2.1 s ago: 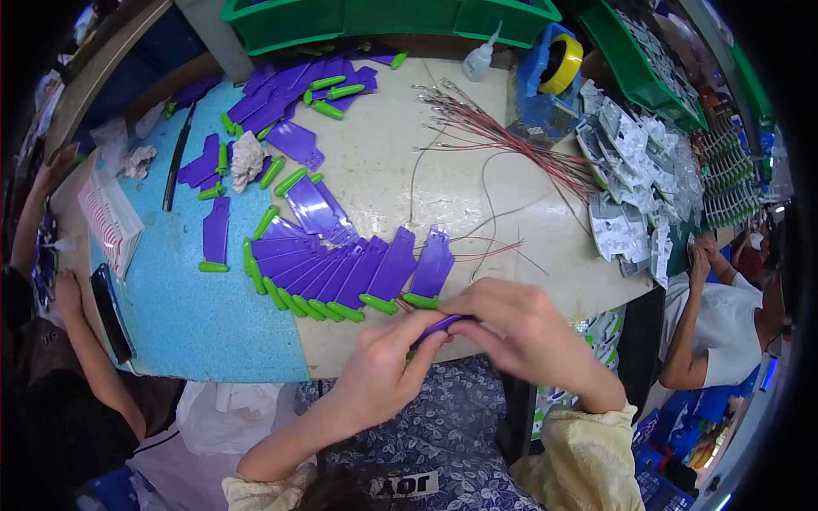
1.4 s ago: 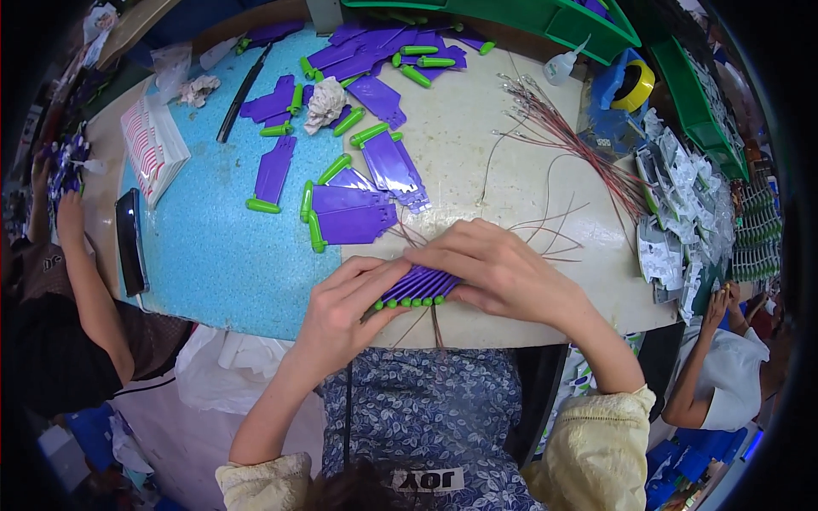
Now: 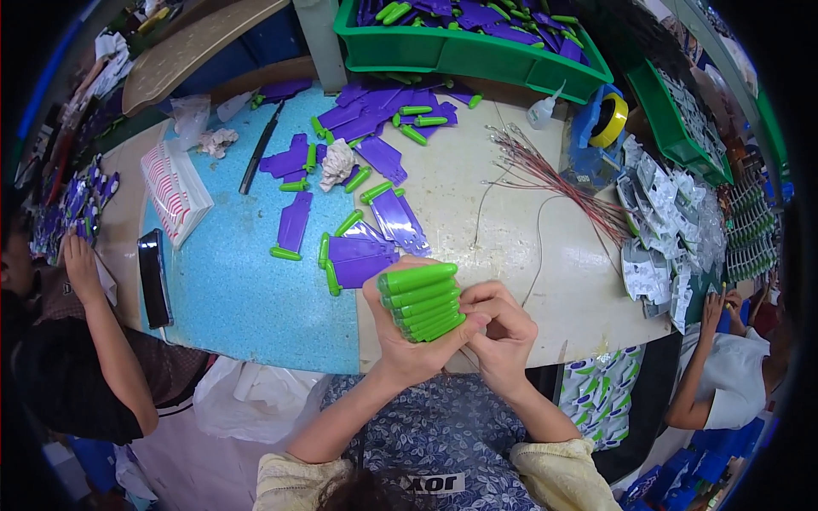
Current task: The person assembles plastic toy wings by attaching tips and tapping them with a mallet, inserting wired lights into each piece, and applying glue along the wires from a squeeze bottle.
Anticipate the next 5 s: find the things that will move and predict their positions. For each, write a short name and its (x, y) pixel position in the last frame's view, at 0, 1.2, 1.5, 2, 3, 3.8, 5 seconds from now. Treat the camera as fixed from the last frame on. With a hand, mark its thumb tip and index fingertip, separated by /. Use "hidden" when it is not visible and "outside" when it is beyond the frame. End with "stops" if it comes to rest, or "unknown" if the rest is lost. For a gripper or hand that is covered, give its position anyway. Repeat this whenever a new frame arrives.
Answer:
bunch of wired purple wings: (421, 301) (221, 9) stops
bunch of wired purple wings: (362, 255) (366, 255) (409, 272) (413, 274) (397, 285) (414, 308) (391, 285)
left hand: (475, 320)/(414, 267) (364, 282)/(367, 235) (379, 293)/(406, 264) (379, 269)/(394, 241) (355, 288)/(370, 254) (344, 257)/(340, 226) (392, 306)/(381, 264)
right hand: (451, 326)/(459, 311) (415, 226)/(418, 201) (434, 275)/(426, 241) (442, 289)/(430, 254) (434, 304)/(423, 281) (439, 317)/(428, 295) (421, 309)/(408, 292)

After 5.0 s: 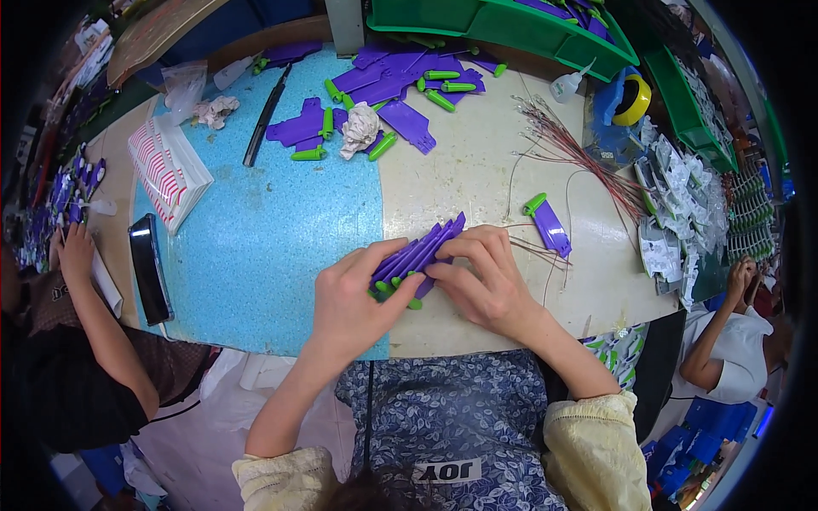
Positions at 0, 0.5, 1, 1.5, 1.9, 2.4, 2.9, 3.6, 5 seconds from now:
white glue squeeze bottle: (566, 86) (566, 86) (566, 86) (566, 86) (566, 86) (566, 86) (566, 86) (567, 93) (603, 202)
bunch of wired purple wings: (415, 259) (395, 288) (393, 300) (417, 296) (433, 317) (179, 86) outside outside outside
purple wing with green tip: (548, 225) (548, 225) (548, 225) (548, 225) (548, 225) (548, 225) (548, 225) (548, 225) (515, 236)
purple wing with green tip: hidden hidden hidden hidden (454, 303) (503, 261) (485, 251) (485, 251) hidden
left hand: (420, 282)/(408, 237) (398, 312)/(385, 256) (448, 309)/(415, 270) (466, 292)/(429, 264) (484, 312)/(463, 276) (184, 14)/(188, 31) outside (450, 245)/(424, 201) (527, 273)/(536, 250)
right hand: (449, 284)/(438, 266) (433, 295)/(411, 251) (412, 325)/(405, 273) (504, 251)/(511, 218) (444, 332)/(445, 285) (490, 241)/(492, 229) (583, 100)/(601, 84) (554, 91)/(565, 89) (585, 208)/(589, 188)

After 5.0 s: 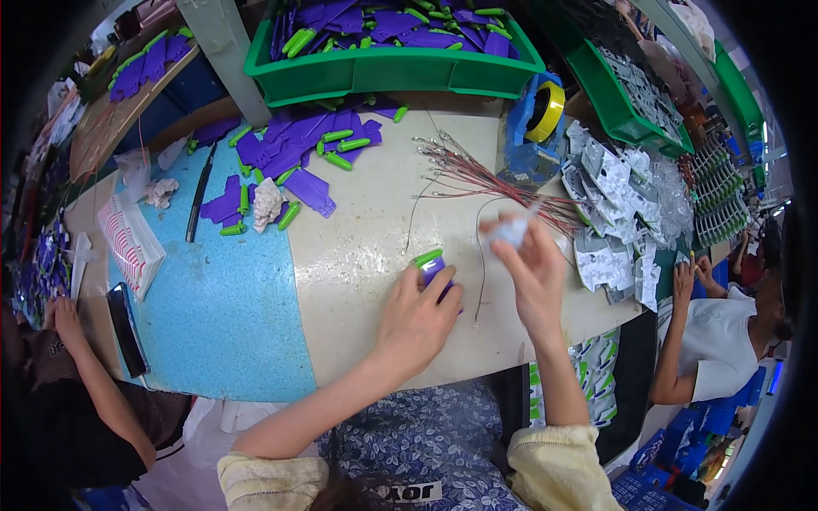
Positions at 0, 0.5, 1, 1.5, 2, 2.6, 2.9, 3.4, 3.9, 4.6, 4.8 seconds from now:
white glue squeeze bottle: (510, 231) (474, 123) stops
yellow-faced mallet: hidden hidden outside (476, 293) (536, 187) (506, 286) (531, 197) (494, 6) (485, 8) (471, 21) (471, 21)
crumpled white tissue: (266, 203) (266, 203) (266, 203) (266, 203) (266, 203) (266, 203) (266, 203) (266, 203) (266, 203) (242, 180) (176, 155)
purple wing with green tip: hidden (412, 299) (426, 303) (430, 300) (426, 281) (422, 288) (422, 285) (432, 254) (92, 54) (120, 90) (120, 90)
left hand: (451, 309)/(458, 286) (416, 341)/(417, 305) (428, 342)/(427, 305) (428, 338)/(426, 302) (432, 300)/(424, 279) (424, 307)/(424, 291) (424, 290)/(409, 259) (417, 259)/(420, 246) (79, 69)/(79, 55) (249, 196)/(242, 177) (277, 198)/(280, 180)
right hand: (497, 239)/(501, 216) (499, 72)/(514, 54) outside (482, 317)/(502, 320) (529, 222)/(539, 236) (492, 311)/(511, 316) (527, 230)/(544, 245) (497, 13)/(512, 17) (489, 16)/(495, 12) (365, 201)/(363, 189) (325, 248)/(302, 212)

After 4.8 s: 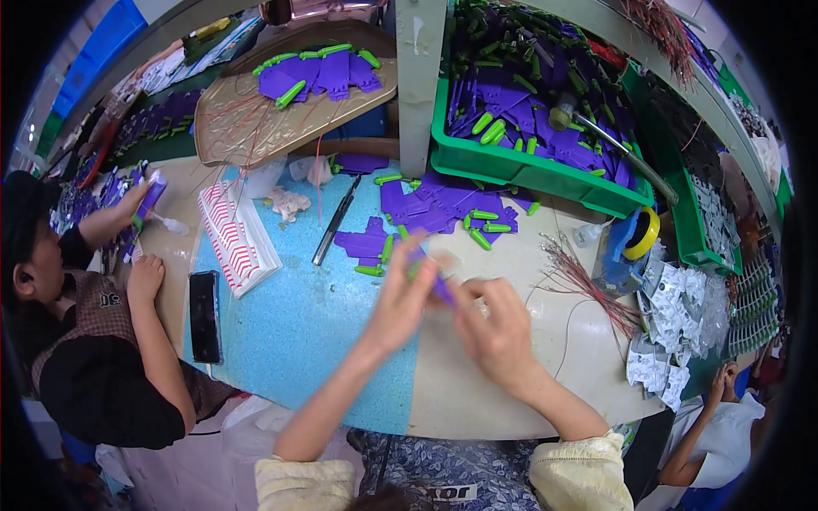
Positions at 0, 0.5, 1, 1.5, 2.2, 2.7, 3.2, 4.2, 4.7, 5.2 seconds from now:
large bunch of purple wings: (428, 272) (364, 269) (391, 301) (454, 352) (456, 270) (460, 346) (443, 363) (413, 373) (454, 367) (447, 381)
small bunch of purple wings: hidden hidden hidden hidden hidden (505, 360) (548, 322) (462, 283) (506, 372) (542, 392)
left hand: (431, 261)/(426, 240) (373, 272)/(372, 250) (392, 304)/(389, 286) (441, 320)/(462, 322) (457, 288)/(435, 263) (472, 324)/(481, 326) (473, 360)/(465, 364) (430, 353)/(432, 354) (460, 352)/(470, 324) (478, 384)/(469, 385)
right hand: (458, 313)/(455, 282) (435, 241)/(444, 222) (429, 271)/(452, 247) (466, 388)/(485, 353) (483, 228)/(510, 210) (467, 381)/(478, 348) (532, 332)/(538, 315) (461, 297)/(475, 279) (476, 400)/(472, 390) (536, 383)/(544, 357)

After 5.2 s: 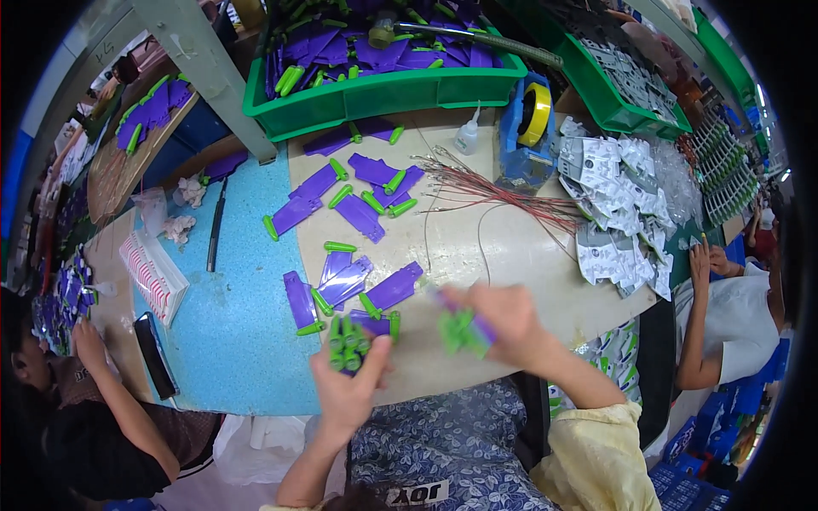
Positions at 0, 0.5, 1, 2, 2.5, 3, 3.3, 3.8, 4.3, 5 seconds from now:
large bunch of purple wings: (350, 345) (361, 341) (349, 360) (368, 340) (344, 309) (418, 316) (427, 327) (448, 333) (452, 327) (457, 333)
small bunch of purple wings: (464, 328) (402, 387) (418, 339) (501, 290) (520, 222) (480, 354) (486, 376) (544, 283) (550, 275) (550, 275)
left hand: (385, 339)/(381, 343) (373, 322)/(387, 304) (384, 359)/(382, 348) (373, 350)/(375, 307) (373, 324)/(374, 293) (436, 337)/(439, 295) (466, 348)/(456, 305) (451, 314)/(477, 313) (465, 319)/(526, 342) (479, 346)/(453, 303)
right hand: (456, 320)/(444, 287) (419, 363)/(400, 345) (427, 333)/(401, 307) (468, 308)/(469, 296) (506, 231)/(513, 215) (449, 375)/(460, 335) (481, 362)/(489, 331) (542, 288)/(544, 249) (538, 181)/(552, 162) (392, 185)/(392, 161)

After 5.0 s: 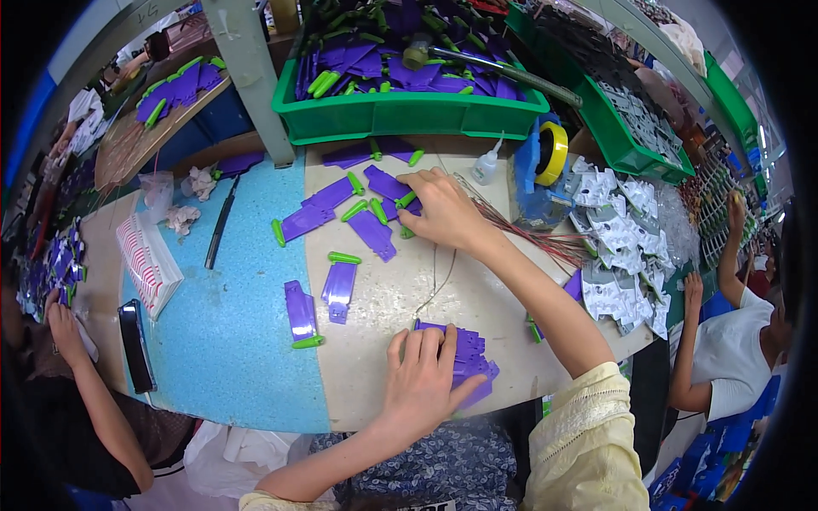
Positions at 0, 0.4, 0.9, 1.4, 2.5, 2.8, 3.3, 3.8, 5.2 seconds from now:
large bunch of purple wings: (458, 360) (419, 391) stops
bunch of green-tipped purple wings: hidden hidden (354, 355) (269, 344) (288, 314) (261, 324) (324, 342) (323, 366) (456, 344)
small bunch of purple wings: hidden hidden hidden hidden (431, 206) (394, 282) (395, 345) (358, 286) (545, 273)
left hand: (477, 375)/(454, 331) (384, 312)/(350, 232) (347, 331)/(347, 322) (277, 318)/(300, 315) (303, 325)/(281, 320) (315, 325)/(290, 297) (318, 311)/(345, 312) (338, 346)/(344, 356) (451, 375)/(452, 341)
right hand: (403, 209)/(405, 185) (403, 293)/(389, 276) (399, 361)/(390, 311) (331, 287)/(355, 282) (413, 214)/(433, 215) (366, 312)/(370, 273) (364, 368)/(372, 336) (373, 296)/(369, 274) (443, 314)/(432, 304)

